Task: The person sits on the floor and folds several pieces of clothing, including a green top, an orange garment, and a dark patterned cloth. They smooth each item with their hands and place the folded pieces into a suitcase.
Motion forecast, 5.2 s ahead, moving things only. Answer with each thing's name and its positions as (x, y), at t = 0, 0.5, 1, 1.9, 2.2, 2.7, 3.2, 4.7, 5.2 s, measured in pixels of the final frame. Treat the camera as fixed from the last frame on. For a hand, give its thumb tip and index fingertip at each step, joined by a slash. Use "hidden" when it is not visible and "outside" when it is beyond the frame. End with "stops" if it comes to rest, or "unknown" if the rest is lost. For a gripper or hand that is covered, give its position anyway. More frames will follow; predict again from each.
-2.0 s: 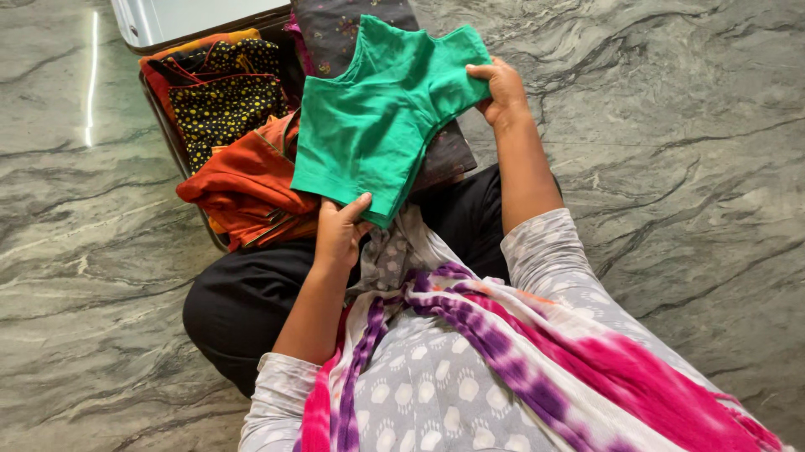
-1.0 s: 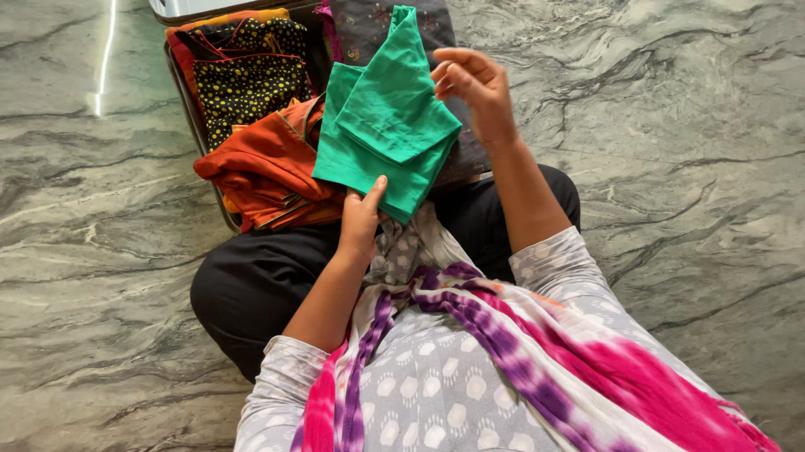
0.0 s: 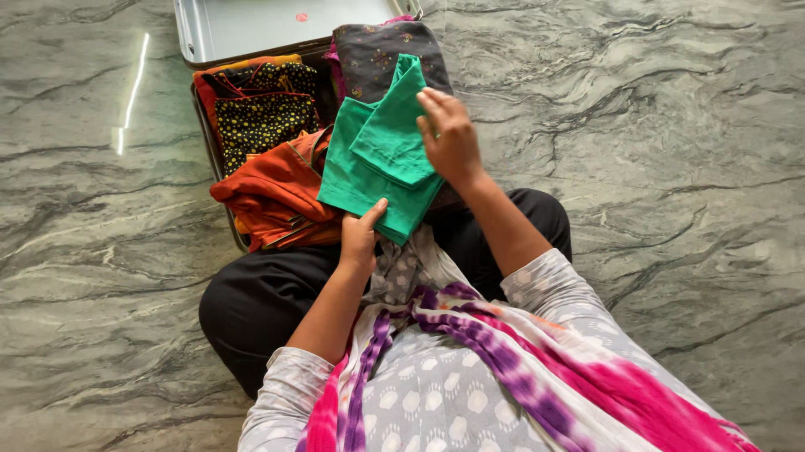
green top: (384, 157) (380, 160) (376, 158) (385, 149) (381, 151) (399, 126) (364, 139) (365, 149) (399, 156)
left hand: (384, 203)/(379, 191) (387, 208)/(382, 195) (382, 204)/(380, 188) (381, 206)/(377, 193) (378, 209)/(369, 189) (372, 188)/(358, 155) (365, 175)/(346, 147) (339, 156)/(344, 142) (406, 230)/(411, 225)
right hand: (420, 124)/(424, 96) (359, 122)/(391, 68) (357, 167)/(374, 115) (424, 105)/(440, 77) (412, 116)/(410, 104) (441, 95)/(433, 77) (394, 161)/(369, 145) (382, 154)/(377, 107) (421, 121)/(415, 80)

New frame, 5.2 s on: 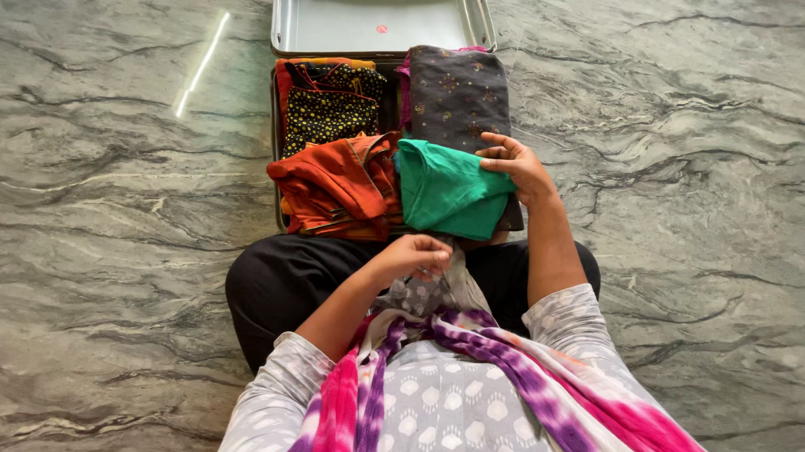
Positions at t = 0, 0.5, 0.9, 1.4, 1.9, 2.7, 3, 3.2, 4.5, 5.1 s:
green top: (453, 188) (456, 195) (455, 187) (455, 185) (434, 187) (430, 199) (442, 212) (433, 184) (422, 167) (426, 175)
left hand: (446, 254)/(449, 253) (430, 163)/(419, 147) (416, 152)/(411, 147) (455, 215)/(458, 174) (442, 228)/(420, 170) (421, 236)/(384, 182) (397, 217)/(395, 186) (396, 219)/(402, 198) (404, 175)/(410, 176) (400, 184)/(410, 190)
right hand: (482, 163)/(482, 128) (482, 176)/(477, 144) (487, 163)/(485, 137) (411, 185)/(428, 148) (413, 160)/(446, 123) (447, 204)/(445, 194) (474, 204)/(461, 188) (469, 173)/(460, 158) (404, 161)/(412, 129) (393, 171)/(413, 132)

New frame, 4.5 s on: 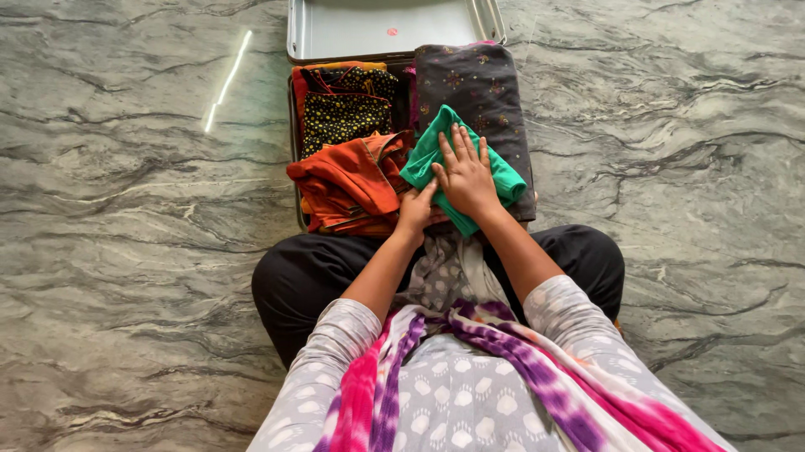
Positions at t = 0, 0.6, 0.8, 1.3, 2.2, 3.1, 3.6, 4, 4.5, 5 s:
green top: (455, 169) (460, 176) (452, 163) (433, 173) (340, 105) (330, 117) stops
dark grey patterned cloth: (478, 113) (478, 113) (478, 113) (478, 113) (478, 113) (478, 113) (481, 124) (499, 154) (416, 204) (415, 192)
left hand: (435, 179)/(441, 180) (431, 188)/(441, 193) (426, 185)/(440, 192) (459, 214)/(457, 185) (424, 186)/(424, 177) (414, 186)/(389, 162) (431, 192)/(427, 181) (432, 222)/(447, 185) (396, 207)/(414, 200) (424, 223)/(430, 216)
right hand: (435, 165)/(442, 133) (424, 175)/(442, 135) (430, 191)/(447, 154) (458, 214)/(459, 195) (373, 168)/(357, 142) (371, 161)/(372, 125) (480, 145)/(487, 120) (582, 183)/(572, 154) (452, 215)/(451, 185) (429, 235)/(431, 193)

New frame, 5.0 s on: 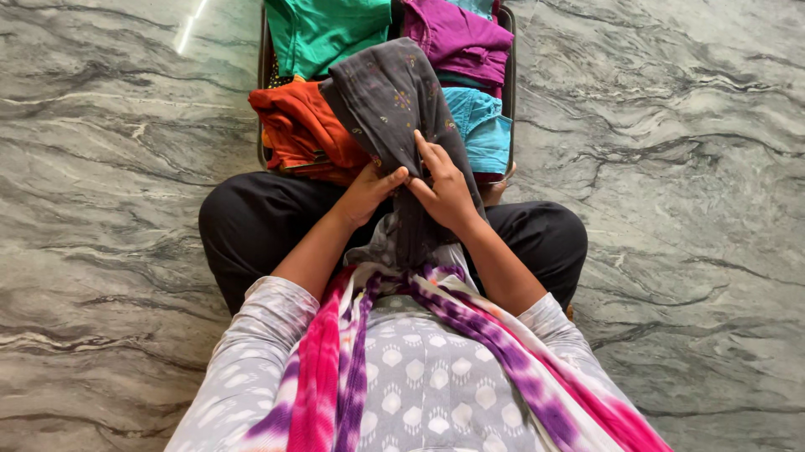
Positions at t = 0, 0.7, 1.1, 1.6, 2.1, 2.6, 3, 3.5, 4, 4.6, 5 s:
dark grey patterned cloth: (405, 132) (409, 118) (419, 122) (412, 125) (371, 121) (367, 128) (413, 135) (419, 136) (387, 56) (420, 105) (426, 102)
left hand: (405, 168)/(412, 160) (394, 137)/(410, 141) (429, 160)/(414, 126) (279, 109)/(240, 60) (418, 144)/(404, 106) (401, 130)/(396, 113) (362, 125)/(322, 88) (335, 118)/(335, 105) (250, 39)/(243, 39) (448, 189)/(446, 141) (447, 204)/(451, 148)
right hand: (409, 181)/(419, 134) (428, 142)/(422, 129) (433, 137)/(428, 131) (520, 104)/(509, 103) (438, 170)/(424, 121) (441, 135)/(433, 107) (504, 107)/(497, 99) (516, 114)/(511, 109) unknown

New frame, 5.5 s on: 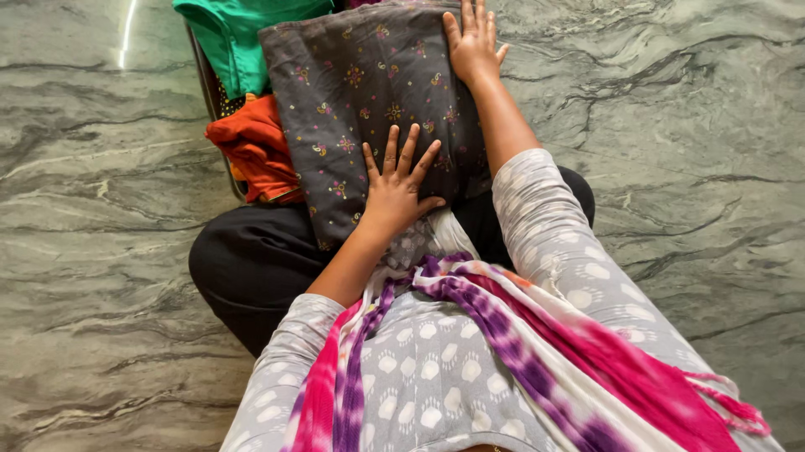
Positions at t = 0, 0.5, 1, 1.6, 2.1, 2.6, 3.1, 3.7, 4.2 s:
dark grey patterned cloth: (377, 107) (395, 107) (396, 107) (403, 124) (388, 131) (389, 129) (404, 125) (434, 226) (409, 180)
left hand: (444, 204)/(437, 142) (418, 197)/(389, 138) (376, 200)/(348, 160) (361, 181)/(318, 140) (360, 186)/(318, 147) (328, 169)/(294, 150) (331, 169)/(301, 138) (240, 269)/(267, 234) (256, 237)/(265, 181)
right hand: (445, 24)/outside (379, 130)/(384, 87) (327, 116)/(329, 75) (364, 132)/(367, 94) (431, 63)/(462, 24) (460, 115)/(515, 87) (508, 143)/(502, 108) (641, 218)/(598, 166) (562, 173)/(538, 147)

